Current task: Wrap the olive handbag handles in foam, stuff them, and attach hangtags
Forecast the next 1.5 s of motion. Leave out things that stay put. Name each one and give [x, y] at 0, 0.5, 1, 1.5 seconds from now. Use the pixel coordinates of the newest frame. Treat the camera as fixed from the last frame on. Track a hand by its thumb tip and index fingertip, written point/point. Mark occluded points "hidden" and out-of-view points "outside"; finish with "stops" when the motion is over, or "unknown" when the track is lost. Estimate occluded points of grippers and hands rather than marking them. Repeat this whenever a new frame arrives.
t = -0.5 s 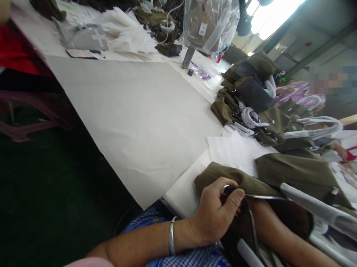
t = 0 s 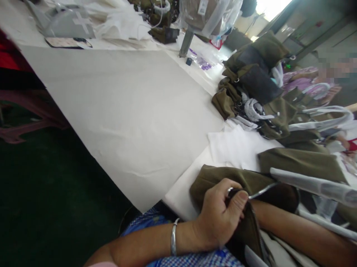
olive handbag with leopard charm: [245, 204] [248, 209] [315, 245] outside
left hand: [247, 194]/[243, 196] [241, 185]/[232, 184] outside outside

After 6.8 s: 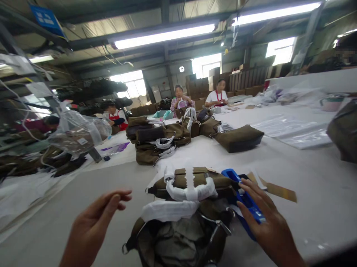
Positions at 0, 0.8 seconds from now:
olive handbag with hangtag: [190, 185] [182, 160]
right hand: [240, 203]/[237, 187] [199, 147]/[199, 146]

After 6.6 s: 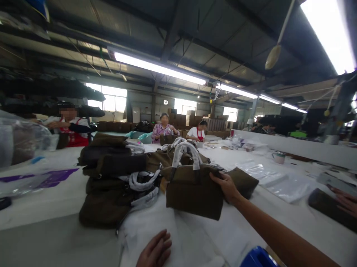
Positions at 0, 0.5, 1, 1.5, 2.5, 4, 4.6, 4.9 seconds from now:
olive handbag with hangtag: [194, 191] [199, 202] [204, 203] stops
left hand: [161, 237]/[164, 231] [163, 238]/[164, 231] outside unknown
right hand: [210, 173]/[209, 174] [225, 202]/[222, 182] [276, 246]/[258, 216] unknown

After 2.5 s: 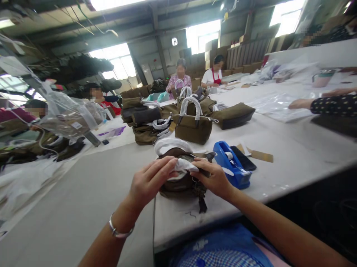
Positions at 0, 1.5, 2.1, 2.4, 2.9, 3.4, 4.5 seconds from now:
olive handbag with leopard charm: [181, 180] [181, 188] [181, 189] [180, 182] [177, 173] [184, 184] [183, 184]
left hand: [173, 173]/[177, 163] [167, 173]/[165, 147] [209, 173]/[210, 167] [206, 165]/[207, 164] [202, 163]/[203, 164] [181, 175]/[180, 177] [157, 175]/[156, 162]
right hand: [191, 173]/[189, 167] [201, 169]/[194, 162] [204, 154]/[201, 158] [205, 153]/[202, 157] [201, 155]/[203, 160] [206, 150]/[209, 161] [196, 172]/[191, 162]

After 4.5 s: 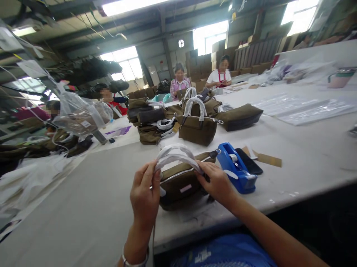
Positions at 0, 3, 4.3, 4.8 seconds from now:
olive handbag with leopard charm: [184, 184] hidden [173, 185] [175, 183]
white serrated tie strip: hidden [191, 152] [185, 157] [198, 174]
right hand: [198, 173]/[193, 162] [189, 157]/[192, 155] [182, 168]/[185, 167] [188, 162]/[184, 162]

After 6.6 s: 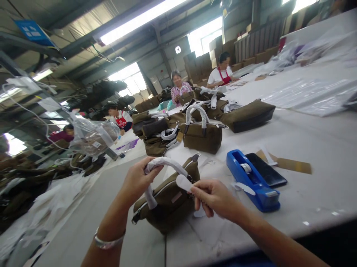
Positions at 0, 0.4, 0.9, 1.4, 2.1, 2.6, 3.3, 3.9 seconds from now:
olive handbag with leopard charm: [167, 200] [166, 217] [157, 228] [149, 241] [150, 244] [155, 233] [178, 199] [184, 199]
white serrated tie strip: [186, 185] [170, 190] [150, 175] [151, 182] [149, 183] [141, 183] [149, 174] [159, 199]
left hand: [165, 166]/[162, 165] [146, 165]/[148, 158] [144, 172]/[147, 169] [144, 177]/[147, 170] [144, 187]/[146, 176] [128, 181]/[121, 174] [157, 174]/[155, 163] [167, 199]/[156, 197]
right hand: [189, 187]/[191, 199] [159, 174]/[159, 186] [169, 192]/[172, 192] [152, 187]/[157, 187] [146, 189]/[155, 194] [161, 194]/[156, 196] [241, 192]/[234, 187] [236, 220]/[230, 212]

